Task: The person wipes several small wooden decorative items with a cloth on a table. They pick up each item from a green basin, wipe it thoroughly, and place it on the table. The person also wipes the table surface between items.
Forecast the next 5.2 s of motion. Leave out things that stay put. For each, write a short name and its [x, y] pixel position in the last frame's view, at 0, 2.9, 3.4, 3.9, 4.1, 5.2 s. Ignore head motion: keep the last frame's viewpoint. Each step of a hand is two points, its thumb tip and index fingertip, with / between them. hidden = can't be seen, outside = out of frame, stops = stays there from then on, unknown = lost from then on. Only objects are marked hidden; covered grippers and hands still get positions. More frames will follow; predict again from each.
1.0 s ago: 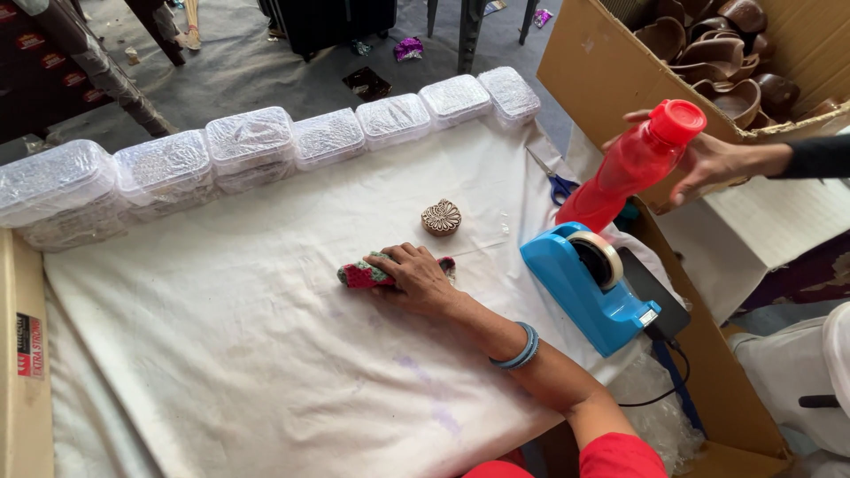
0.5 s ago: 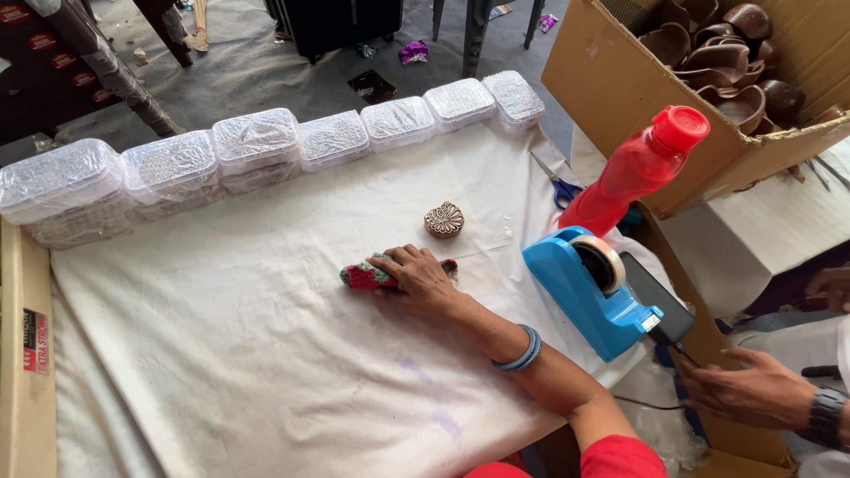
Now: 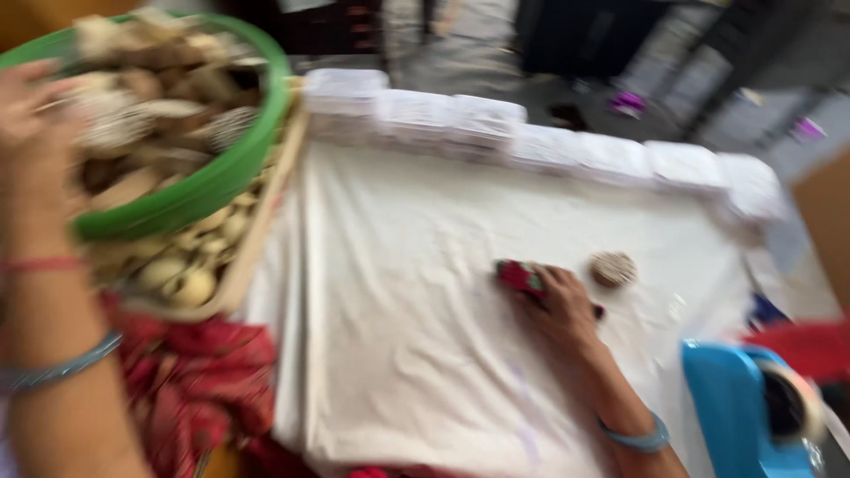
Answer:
red and green cloth: [527, 281] [513, 294] [515, 293] [514, 298] [518, 291] [577, 271]
carved wooden printing block: hidden hidden hidden [243, 66] [420, 156] [524, 279]
right hand: [521, 296]/[534, 264] [505, 316]/[507, 275] [505, 314]/[509, 273] [508, 321]/[508, 279] [523, 310]/[522, 274] [579, 275]/[589, 255]

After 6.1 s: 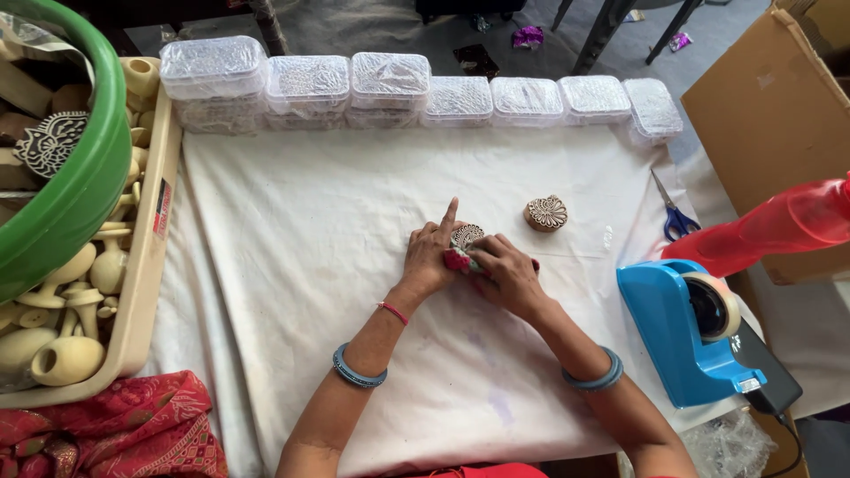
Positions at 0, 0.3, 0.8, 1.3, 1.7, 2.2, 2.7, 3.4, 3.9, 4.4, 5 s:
red and green cloth: [465, 262] [465, 223] [461, 228] [466, 225] [468, 253] [461, 250] [457, 246] [495, 219] [480, 227] [495, 224] [502, 242]
carved wooden printing block: [466, 239] [460, 246] [456, 248] [460, 246] [464, 238] [463, 236] [462, 231] [461, 230] [459, 233] [456, 224] [481, 246]
left hand: [458, 266]/[452, 196] [466, 266]/[452, 200] [461, 262]/[447, 197] [456, 263]/[450, 197] [449, 264]/[448, 197] [448, 263]/[448, 197] [448, 258]/[443, 195] [476, 255]/[451, 193] [475, 256]/[459, 201] [469, 248]/[453, 198] [494, 282]/[488, 220]
right hand: [473, 273]/[467, 251] [476, 236]/[474, 219] [470, 238]/[469, 226] [476, 237]/[477, 224] [476, 266]/[479, 251] [470, 261]/[471, 248] [468, 260]/[462, 239] [496, 213]/[496, 204] [477, 229]/[474, 215] [494, 218]/[490, 209] [495, 215]/[480, 223]

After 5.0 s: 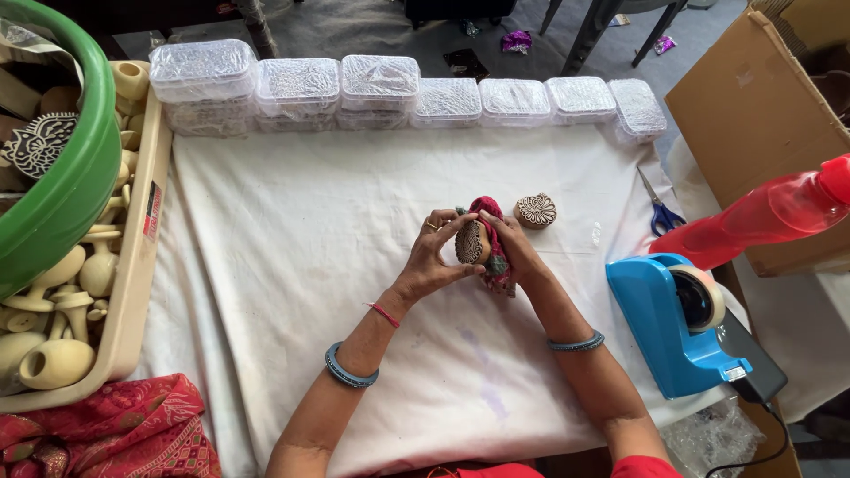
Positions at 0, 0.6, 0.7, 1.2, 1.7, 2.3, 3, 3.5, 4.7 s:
red and green cloth: [493, 239] [468, 230] [470, 230] [484, 225] [474, 224] [479, 226] [469, 227] [481, 226] [474, 229]
carved wooden printing block: [471, 242] [442, 225] [443, 227] [452, 217] [453, 225] [447, 219] [444, 218] [456, 212] [450, 225]
left hand: [485, 277]/[477, 216] [464, 238]/[441, 214] [465, 238]/[442, 218] [445, 221]/[448, 207] [449, 217]/[438, 230] [455, 225]/[437, 206] [450, 224]/[442, 198] [452, 225]/[445, 197] [470, 246]/[454, 205]
right hand: [485, 212]/[471, 221] [456, 257]/[452, 213] [448, 256]/[456, 211] [461, 234]/[469, 213] [446, 249]/[463, 203] [452, 240]/[469, 213] [447, 245]/[462, 214] [458, 237]/[472, 212] [477, 232]/[476, 207]

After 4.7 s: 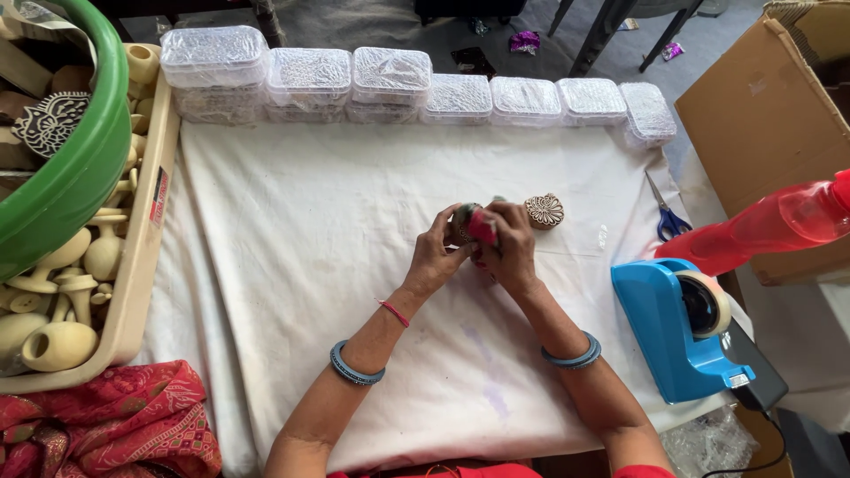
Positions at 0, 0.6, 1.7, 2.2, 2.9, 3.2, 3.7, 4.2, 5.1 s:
left hand: [479, 247]/[464, 205] [473, 242]/[458, 205] [470, 244]/[457, 199] [470, 236]/[460, 194] [470, 234]/[456, 200] [482, 245]/[466, 197] [447, 216]/[455, 208] stops
right hand: [486, 233]/[487, 207] [486, 240]/[478, 217] [458, 245]/[467, 216] [478, 220]/[477, 230] [482, 217]/[477, 227] [491, 210]/[481, 223] [459, 246]/[474, 210] [480, 219]/[488, 213] [479, 227]/[489, 204]

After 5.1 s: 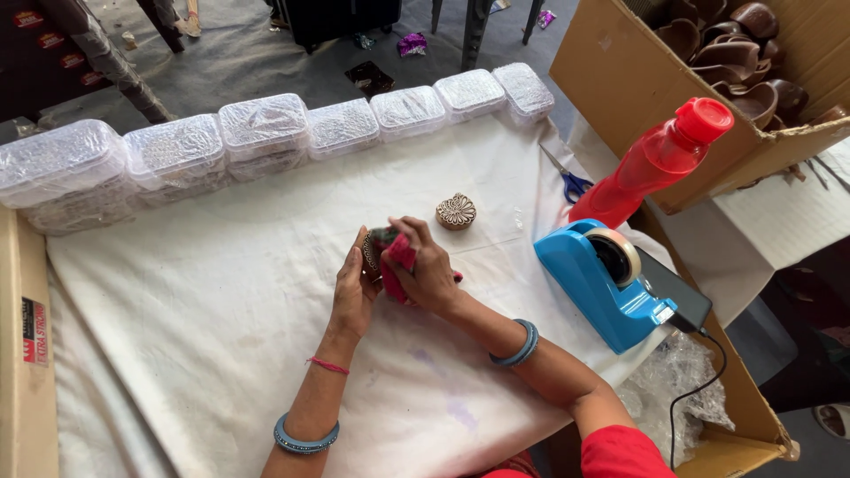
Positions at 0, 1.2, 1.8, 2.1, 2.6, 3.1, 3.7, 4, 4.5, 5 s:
red and green cloth: [397, 259] [396, 260] [398, 262] [401, 262] [399, 264] [384, 294] [381, 283] [401, 254] [382, 293] [369, 307]
carved wooden printing block: [372, 254] [373, 257] [375, 268] [371, 267] [358, 260] [344, 253] [349, 257] [351, 259] [355, 263] [364, 261]
left hand: [354, 247]/[365, 225] [362, 254]/[380, 236] [356, 250]/[387, 236] [344, 249]/[384, 252] [383, 270]/[388, 258] [334, 249]/[328, 230] [338, 260]/[380, 261] [366, 266]/[392, 265] [313, 250]/[363, 243] [325, 246]/[366, 246]
right hand: [386, 252]/[390, 227] [389, 260]/[386, 234] [391, 247]/[386, 241] [404, 249]/[396, 228] [388, 263]/[381, 247] [386, 315]/[369, 261] [368, 295]/[359, 258] [389, 262]/[386, 239] [378, 306]/[372, 268] [368, 313]/[363, 282]

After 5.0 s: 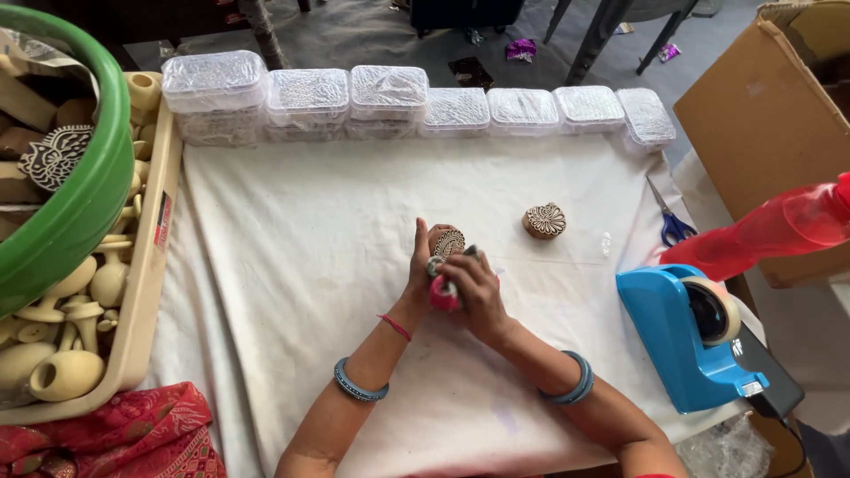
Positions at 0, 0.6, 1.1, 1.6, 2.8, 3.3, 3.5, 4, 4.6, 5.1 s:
red and green cloth: [445, 285] [456, 277] [457, 277] [467, 269] [472, 253] [492, 240] [462, 244] [490, 238] [497, 236] [499, 234]
carved wooden printing block: [446, 243] [441, 244] [450, 243] [445, 239] [452, 240] [455, 240] [440, 240] [464, 225] [449, 232] [461, 225]
left hand: [414, 220]/[451, 230] [414, 219]/[448, 226] [425, 218]/[458, 228] [422, 215]/[453, 212] [443, 228]/[447, 216] [452, 235]/[447, 228] [441, 227]/[441, 225] [448, 226]/[460, 216] [457, 236]/[446, 208] [462, 235]/[457, 211]
right hand: [441, 291]/[446, 261] [451, 283]/[454, 255] [450, 282]/[454, 253] [458, 273]/[464, 250] [453, 267]/[467, 239] [478, 231]/[480, 229] [446, 266]/[470, 209] [463, 249]/[489, 204] [484, 234]/[488, 219] [480, 232]/[483, 225]

